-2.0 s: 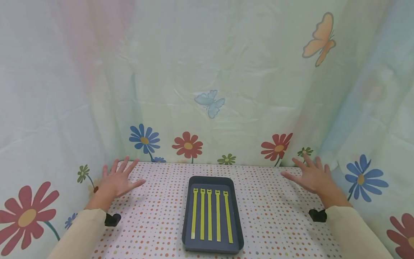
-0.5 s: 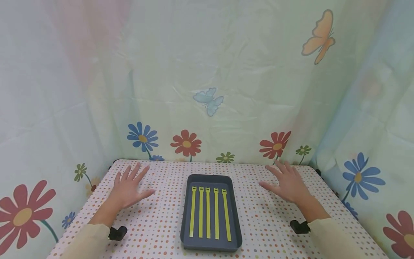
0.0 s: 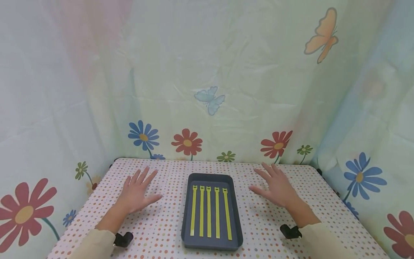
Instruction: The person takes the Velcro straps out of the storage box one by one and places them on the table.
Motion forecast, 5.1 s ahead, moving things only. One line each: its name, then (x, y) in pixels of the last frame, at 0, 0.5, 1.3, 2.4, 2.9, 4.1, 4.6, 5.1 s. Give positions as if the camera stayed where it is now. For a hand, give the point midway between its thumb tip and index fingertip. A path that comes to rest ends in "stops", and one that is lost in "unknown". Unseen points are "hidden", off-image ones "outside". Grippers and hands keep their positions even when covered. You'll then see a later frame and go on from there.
left hand: (168, 183) (177, 188) (186, 191) (196, 202) stops
right hand: (262, 179) (249, 184) (235, 191) (219, 198) (212, 199) (202, 209) stops

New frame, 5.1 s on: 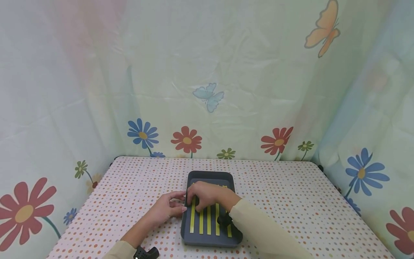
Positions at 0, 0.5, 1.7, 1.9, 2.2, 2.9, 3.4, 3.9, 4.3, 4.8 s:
yellow Velcro strap: (193, 207) (193, 206) (192, 206) (192, 206) (193, 205) (193, 204) (195, 204) (201, 202) (206, 199) (214, 199)
right hand: (201, 207) (201, 208) (202, 209) (202, 209) (202, 209) (202, 208) (203, 208) (210, 205) (215, 200) (221, 198)

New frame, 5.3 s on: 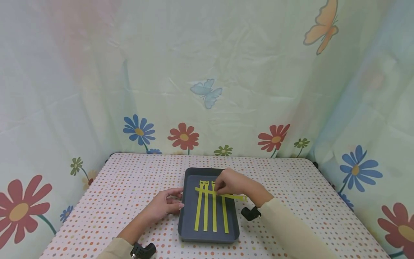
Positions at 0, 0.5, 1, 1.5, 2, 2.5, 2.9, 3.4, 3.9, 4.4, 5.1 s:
yellow Velcro strap: (219, 194) (222, 192) (223, 191) (226, 191) (231, 190) (240, 188) (241, 189) (245, 191) (246, 196) (248, 197) (248, 200)
right hand: (225, 194) (229, 192) (231, 190) (233, 187) (239, 185) (248, 181) (251, 181) (254, 182) (256, 186) (258, 188) (257, 192)

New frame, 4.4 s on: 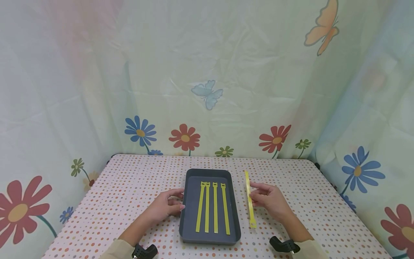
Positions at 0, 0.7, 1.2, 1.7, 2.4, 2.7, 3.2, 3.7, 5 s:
right hand: (259, 189) (258, 193) (258, 196) (259, 197) (258, 199) (258, 199) (259, 198) (253, 192) (222, 190)

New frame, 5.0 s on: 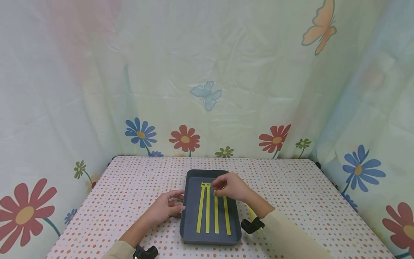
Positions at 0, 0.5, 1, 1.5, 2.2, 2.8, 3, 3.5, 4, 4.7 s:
right hand: (222, 190) (214, 194) (211, 200) (209, 204) (205, 206) (204, 205) (203, 205) (203, 205) (206, 204) (211, 203)

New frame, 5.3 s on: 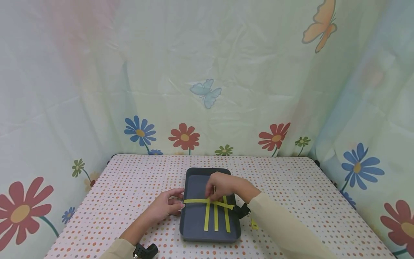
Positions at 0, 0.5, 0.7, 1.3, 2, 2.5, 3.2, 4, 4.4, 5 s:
yellow Velcro strap: (210, 201) (214, 202) (214, 203) (215, 200) (219, 198) (225, 197) (237, 197) (249, 199) (254, 199) (258, 201)
right hand: (217, 200) (221, 201) (220, 202) (222, 197) (227, 192) (233, 190) (246, 193) (258, 195) (262, 194) (266, 196)

